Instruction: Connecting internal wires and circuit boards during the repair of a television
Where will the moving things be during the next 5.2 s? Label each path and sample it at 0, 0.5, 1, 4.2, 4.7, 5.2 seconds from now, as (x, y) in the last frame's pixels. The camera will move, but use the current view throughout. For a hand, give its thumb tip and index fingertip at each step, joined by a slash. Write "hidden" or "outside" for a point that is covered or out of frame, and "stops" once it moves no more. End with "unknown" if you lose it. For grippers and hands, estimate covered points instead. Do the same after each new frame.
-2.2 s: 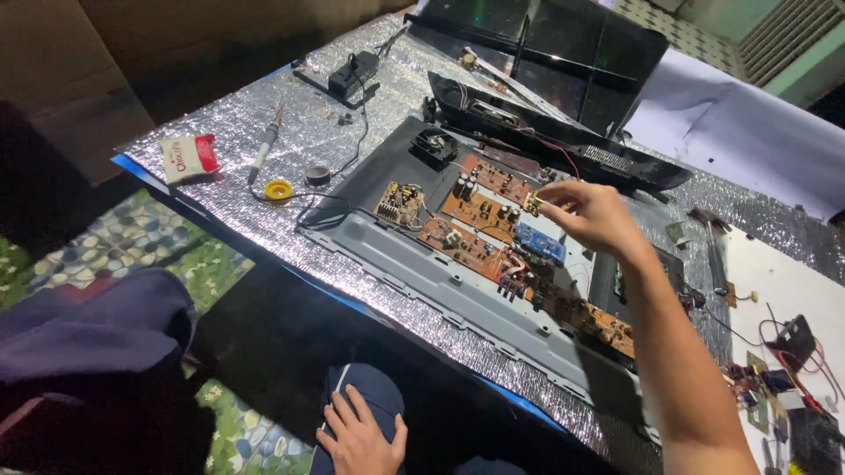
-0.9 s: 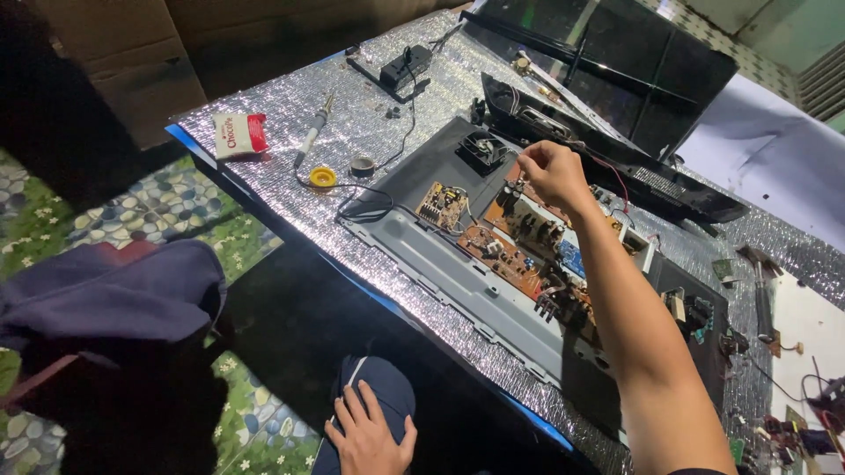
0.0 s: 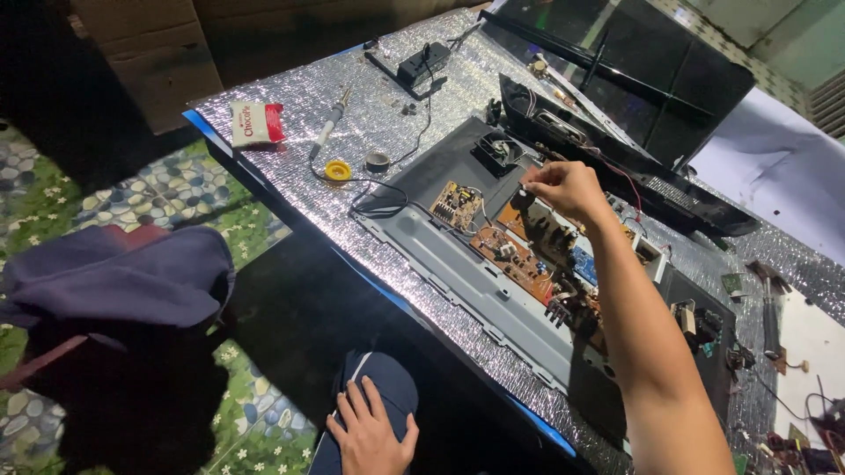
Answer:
right hand: (528, 188)/(536, 185) (491, 161)/(521, 138) (502, 167)/(520, 142) outside outside outside

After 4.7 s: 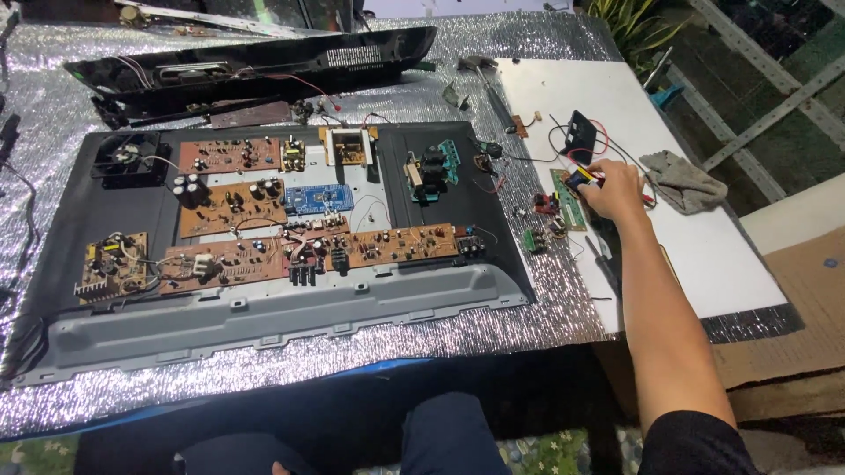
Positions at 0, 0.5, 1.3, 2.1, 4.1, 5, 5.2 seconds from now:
small circuit board with yellow-topped transformer: (582, 177) (589, 181) (480, 102) (100, 209) (118, 196) stops
small red circuit board: (545, 206) (545, 206) (545, 206) hidden (550, 202) (557, 185) (554, 149)
right hand: (584, 186)/(591, 169) (589, 195)/(586, 170) (488, 98)/(487, 85) (82, 203)/(77, 203) (545, 216)/(550, 193) (557, 188)/(563, 175) (562, 153)/(564, 138)

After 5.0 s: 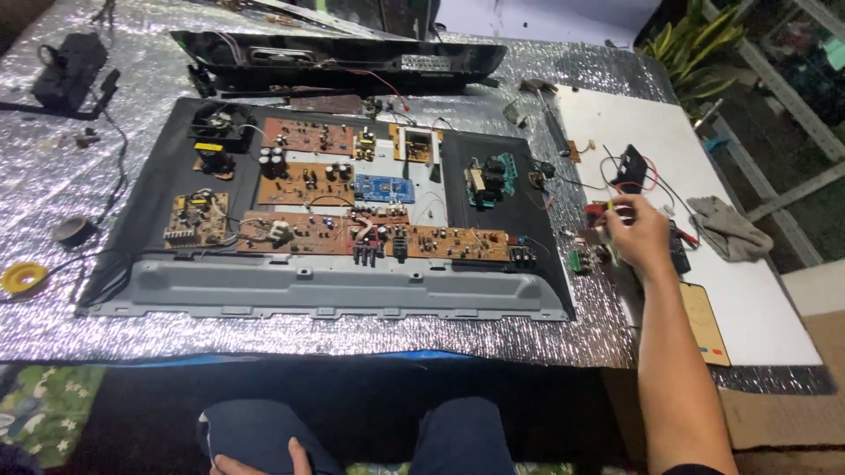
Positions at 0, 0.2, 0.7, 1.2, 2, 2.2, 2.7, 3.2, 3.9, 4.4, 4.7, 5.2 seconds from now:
small red circuit board: (605, 214) (615, 179) (457, 158) (436, 178) (433, 187) (424, 183) (425, 187) (423, 190) (415, 192) stops
thin white wire: (433, 206) (433, 206) (433, 206) (433, 206) (433, 206) (433, 206) (433, 206) (433, 206) (394, 215) (362, 224) (376, 201) (377, 197)
right hand: (608, 217)/(615, 205) (628, 183)/(632, 170) (470, 157)/(464, 141) (446, 172)/(447, 160) (446, 180)/(453, 174) (438, 180)/(452, 181) (439, 184)/(445, 180) (424, 202)/(420, 192) (400, 204)/(393, 197) (363, 237)/(347, 222) (372, 202)/(368, 200) (375, 198)/(374, 196)

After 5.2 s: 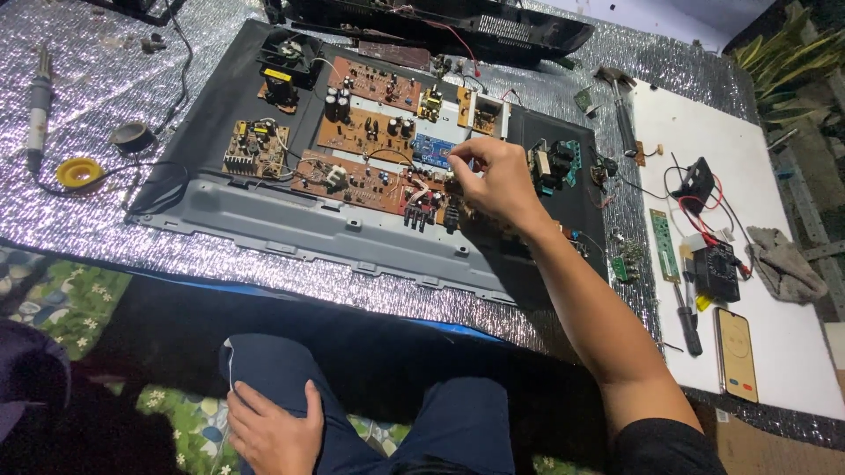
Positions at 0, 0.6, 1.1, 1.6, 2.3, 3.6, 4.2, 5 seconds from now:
thin white wire: (445, 161) (450, 168) (470, 177) (478, 179) (475, 196) (465, 153) (438, 139) (432, 145)
right hand: (454, 161)/(452, 159) (457, 169)/(455, 169) (483, 177)/(478, 177) (489, 185)/(483, 181) (489, 206)/(489, 195) (479, 152)/(471, 141) (447, 133)/(438, 129) (440, 146)/(437, 140)

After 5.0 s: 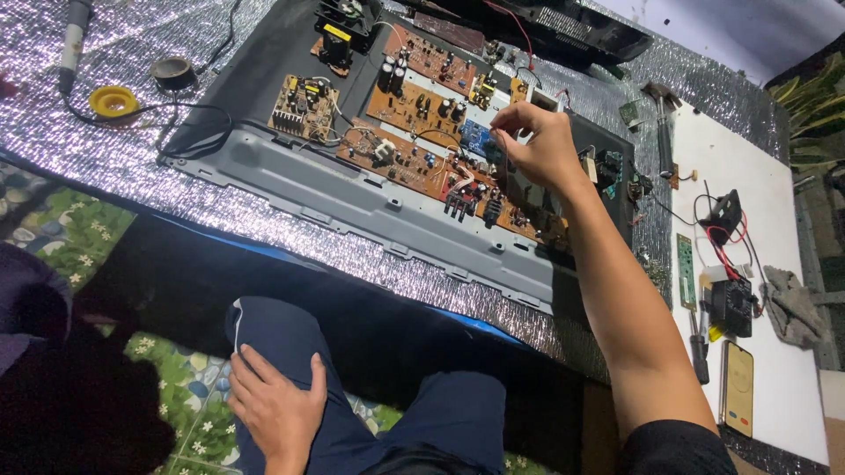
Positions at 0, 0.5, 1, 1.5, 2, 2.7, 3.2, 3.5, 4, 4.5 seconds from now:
thin white wire: (491, 133) (490, 135) (490, 135) (496, 136) (507, 149) (486, 141) (485, 135) (490, 129) (487, 127) (479, 131)
right hand: (498, 135)/(497, 129) (496, 137)/(497, 131) (496, 139)/(495, 133) (507, 140)/(496, 121) (555, 141)/(536, 115) (495, 143)/(495, 137) (492, 135)/(493, 135) (496, 125)/(498, 123) (494, 127)/(492, 127) (487, 131)/(485, 128)

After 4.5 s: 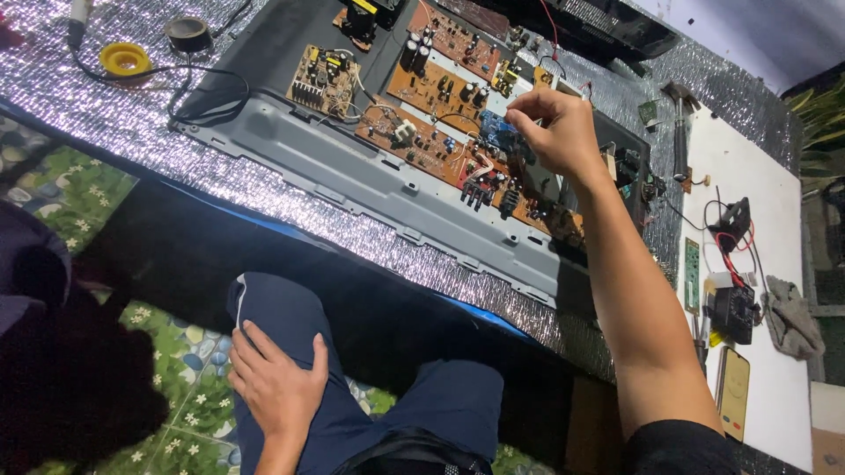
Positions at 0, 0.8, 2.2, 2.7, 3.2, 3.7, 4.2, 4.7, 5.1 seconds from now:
thin white wire: (506, 116) (511, 119) (511, 126) (513, 125) (513, 125) (509, 128) (512, 132) (531, 126) (531, 126)
right hand: (512, 116)/(511, 113) (519, 120)/(519, 118) (519, 125)/(520, 118) (520, 124)/(521, 117) (520, 124)/(522, 117) (517, 127)/(520, 120) (523, 135)/(522, 129) (552, 139)/(540, 113) (635, 186)/(647, 145)

